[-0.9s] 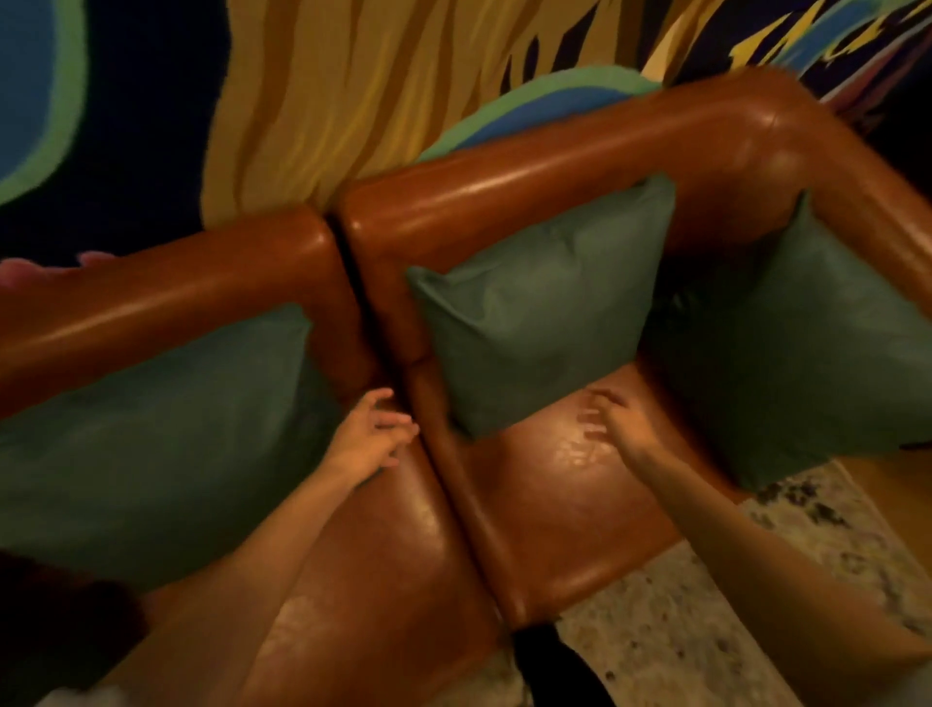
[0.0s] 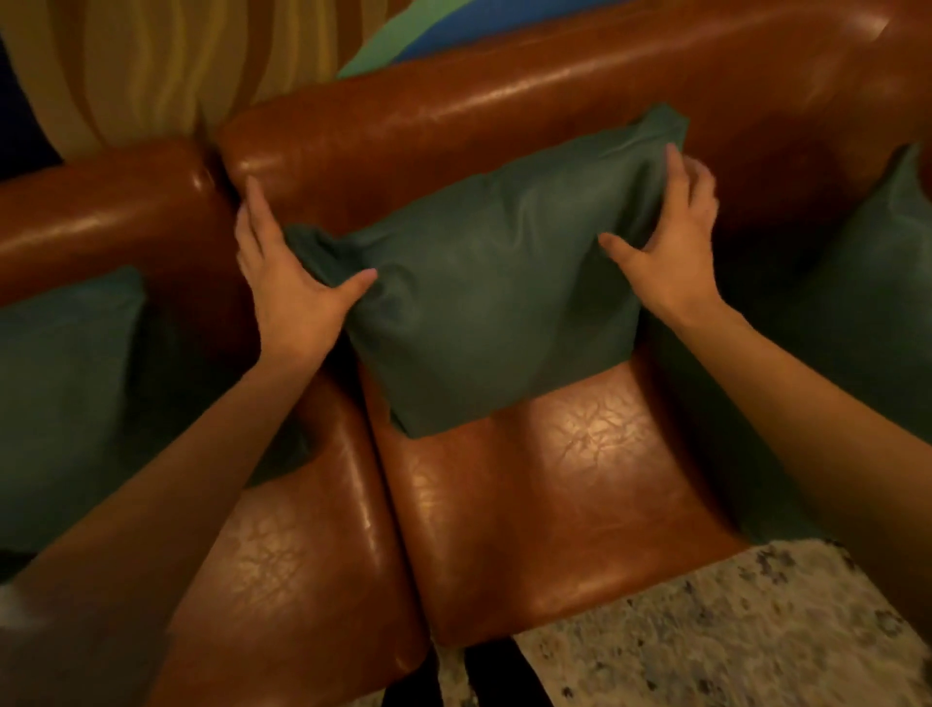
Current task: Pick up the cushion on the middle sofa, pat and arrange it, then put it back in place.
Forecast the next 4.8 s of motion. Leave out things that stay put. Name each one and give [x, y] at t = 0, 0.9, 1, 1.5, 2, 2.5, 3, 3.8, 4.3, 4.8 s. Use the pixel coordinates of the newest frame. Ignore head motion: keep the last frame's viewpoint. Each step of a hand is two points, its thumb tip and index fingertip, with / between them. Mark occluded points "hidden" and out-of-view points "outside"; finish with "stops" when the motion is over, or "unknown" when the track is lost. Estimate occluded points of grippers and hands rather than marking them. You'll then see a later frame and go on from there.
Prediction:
teal square cushion: [498, 280] [483, 292] [479, 288] [469, 271] [458, 270] [462, 286] [460, 286] stops
teal square cushion: [845, 350] [845, 350] [845, 350] [845, 350] [845, 350] [845, 350] [845, 350] [845, 350] [825, 360] [864, 401]
left hand: [378, 273]/[260, 185] [440, 339]/[452, 271] [451, 377]/[469, 314] [442, 282]/[428, 225] [444, 267]/[435, 210] [473, 257]/[454, 178] [504, 231]/[478, 175] [708, 371]/[731, 328] [763, 321]/[781, 277] [802, 362]/[815, 305]
right hand: [594, 236]/[664, 152] [517, 243]/[555, 153] [553, 276]/[618, 203] [533, 226]/[585, 174] [526, 215]/[570, 169] [586, 271]/[614, 286] [596, 281]/[603, 299] [852, 530]/[851, 543] [898, 510]/outside [931, 560]/outside

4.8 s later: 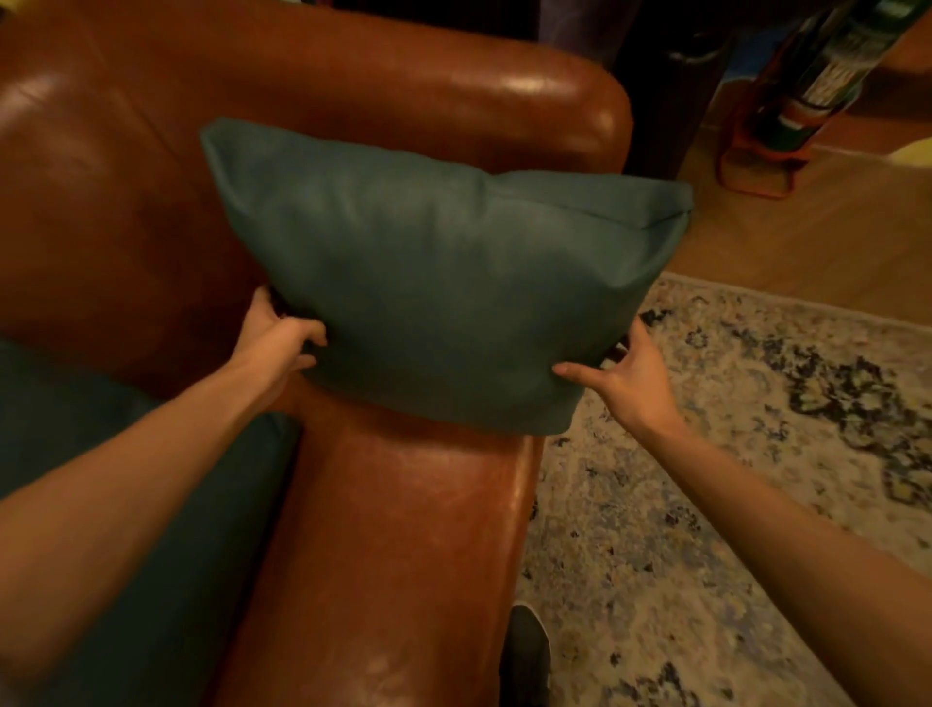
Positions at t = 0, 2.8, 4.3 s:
teal square cushion: [116, 547] [126, 488] [117, 462]
teal square cushion: [449, 284] [294, 440] [294, 440]
left hand: [329, 335]/[303, 279] outside outside
right hand: [555, 368]/[596, 308] [119, 583]/[147, 602] [111, 553]/[182, 544]

